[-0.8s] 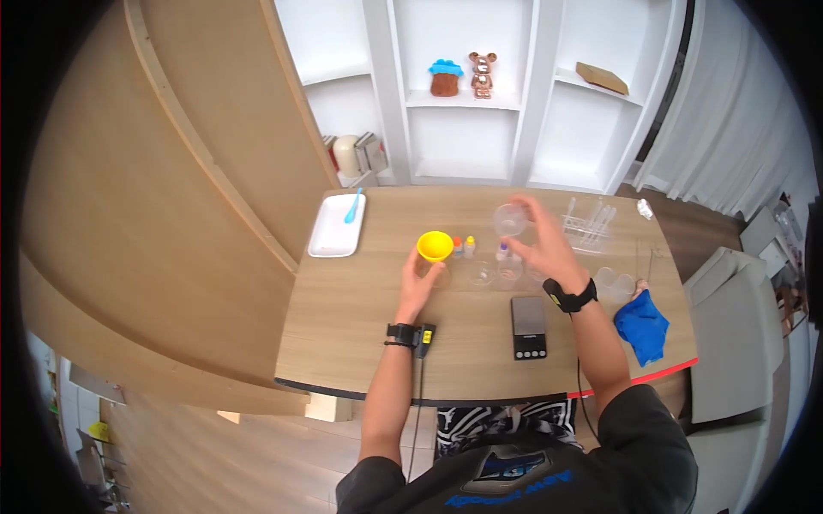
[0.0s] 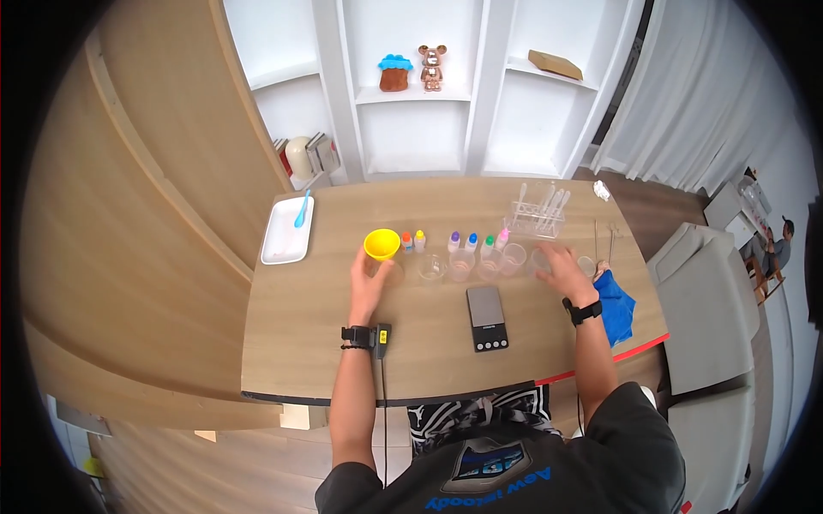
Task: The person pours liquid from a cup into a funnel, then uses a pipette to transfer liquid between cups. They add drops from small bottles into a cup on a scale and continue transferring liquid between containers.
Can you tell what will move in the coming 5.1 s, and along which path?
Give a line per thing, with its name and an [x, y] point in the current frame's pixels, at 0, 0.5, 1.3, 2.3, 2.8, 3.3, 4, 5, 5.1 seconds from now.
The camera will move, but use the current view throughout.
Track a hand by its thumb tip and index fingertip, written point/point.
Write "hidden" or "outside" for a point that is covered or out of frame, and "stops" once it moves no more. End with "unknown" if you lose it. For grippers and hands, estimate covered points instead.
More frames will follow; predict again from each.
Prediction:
clear plastic cup: [513, 258] [515, 259] [420, 229] [426, 218] [525, 252] [509, 264] stops
clear plastic cup: [489, 263] [489, 263] [489, 263] [489, 263] [489, 263] [489, 263] [480, 231] [401, 230] [407, 231]
right hand: [537, 275]/[537, 249] [514, 273]/[518, 244] [422, 241]/[418, 204] [434, 235]/[432, 196] [527, 264]/[528, 236] [510, 275]/[510, 242] [473, 244]/[476, 217] [407, 241]/[382, 226] [413, 242]/[397, 214]

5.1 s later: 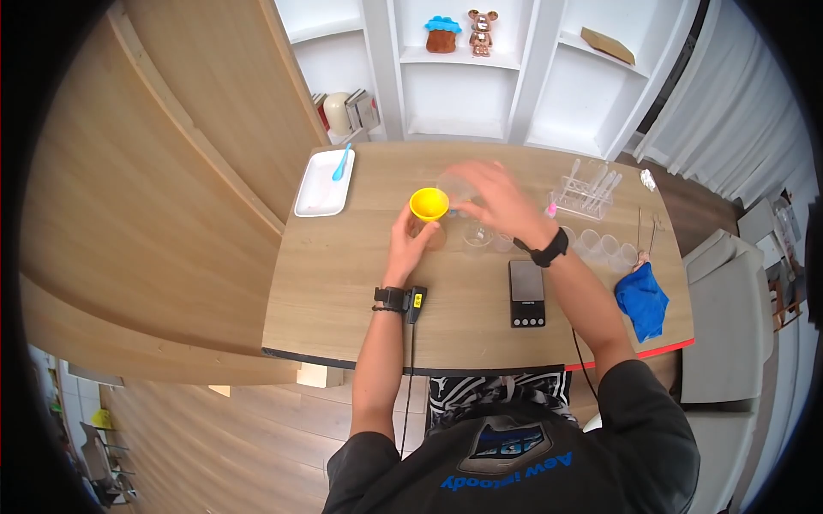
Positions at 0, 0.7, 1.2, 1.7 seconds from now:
clear plastic cup: [458, 193] [540, 234] hidden hidden
clear plastic cup: [504, 242] [504, 242] [504, 242] [508, 206]
right hand: [463, 205]/[449, 173] [538, 247]/[538, 216] [511, 246]/[515, 217] [501, 223]/[505, 192]

